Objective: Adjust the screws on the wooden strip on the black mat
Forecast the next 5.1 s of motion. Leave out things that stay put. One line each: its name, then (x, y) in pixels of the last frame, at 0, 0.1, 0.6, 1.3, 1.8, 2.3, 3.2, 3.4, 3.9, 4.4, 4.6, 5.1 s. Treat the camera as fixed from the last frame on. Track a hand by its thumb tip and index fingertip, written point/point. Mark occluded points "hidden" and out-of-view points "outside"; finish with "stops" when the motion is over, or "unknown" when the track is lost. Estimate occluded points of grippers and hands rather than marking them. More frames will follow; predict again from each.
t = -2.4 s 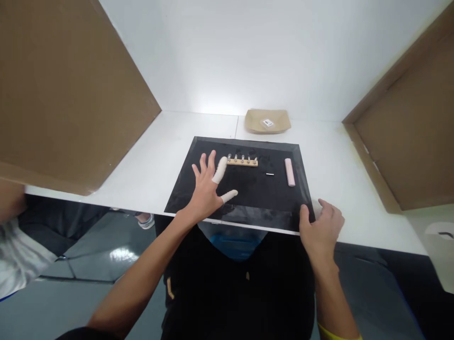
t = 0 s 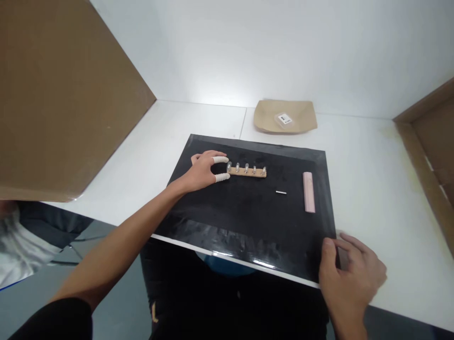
right hand: (329, 240)/(330, 243) (331, 241)/(331, 244) (335, 239)/(334, 239) (300, 192)/(316, 185) (302, 191)/(314, 187) stops

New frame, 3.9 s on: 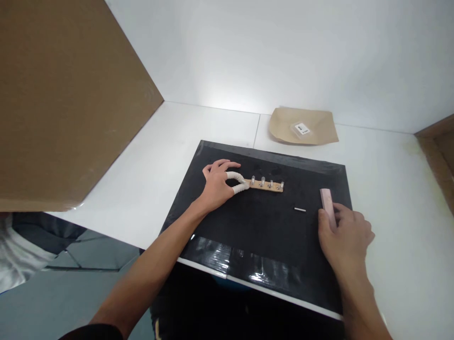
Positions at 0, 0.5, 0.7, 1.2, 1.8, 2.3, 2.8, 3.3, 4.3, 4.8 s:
pink rectangular block: (328, 210) (329, 209) (328, 209) (328, 209) (328, 209) (328, 208) (339, 209) (335, 210) (345, 213) (341, 209)
metal peg with clear tip: (246, 181) (246, 179) (246, 180) (247, 178) (248, 178) (245, 177) (245, 178) (243, 176) (238, 171) (238, 170)
left hand: (246, 185)/(242, 184) (243, 186)/(246, 181) (244, 184)/(245, 182) (245, 181)/(244, 181) (245, 182)/(248, 178) (244, 181)/(245, 180) (243, 181)/(244, 180) (242, 179)/(242, 177) (237, 172)/(237, 172) (236, 172)/(237, 171)
right hand: (322, 211)/(329, 205) (323, 212)/(329, 205) (323, 212)/(328, 204) (322, 211)/(329, 205) (323, 211)/(330, 204) (324, 211)/(328, 204) (337, 213)/(340, 204) (327, 211)/(351, 202) (336, 215)/(388, 206) (337, 212)/(359, 202)

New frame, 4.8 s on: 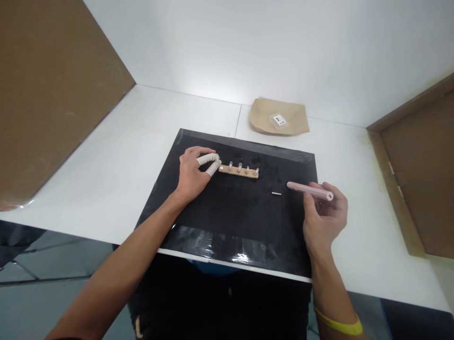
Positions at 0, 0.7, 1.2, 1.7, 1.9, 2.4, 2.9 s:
pink rectangular block: (310, 191) (309, 194) (301, 194) (298, 190) (295, 188) stops
right hand: (306, 193)/(323, 183) (300, 192)/(303, 185) (295, 193)/(300, 184) (291, 193)/(298, 180) (294, 192)/(293, 180) (309, 198)/(286, 188) (278, 194)/(277, 196)

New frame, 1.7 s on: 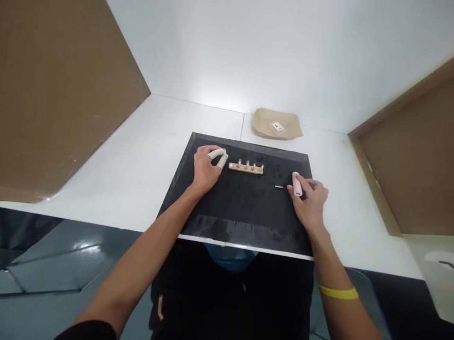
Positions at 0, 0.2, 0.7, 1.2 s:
right hand: (291, 186)/(296, 175) (293, 185)/(292, 175) (307, 189)/(287, 182) (280, 187)/(279, 190)

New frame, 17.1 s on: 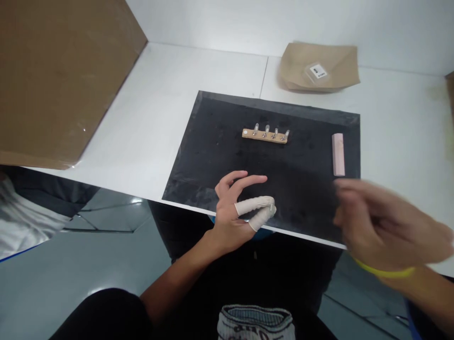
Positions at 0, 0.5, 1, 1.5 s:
metal peg with clear tip: (273, 207) (268, 205) (270, 201) (268, 198)
left hand: (270, 205)/(271, 205) (266, 201)/(267, 201) (268, 199)/(271, 199) (266, 196)/(269, 196)
right hand: (284, 274)/(281, 249) (299, 263)/(282, 240) unknown

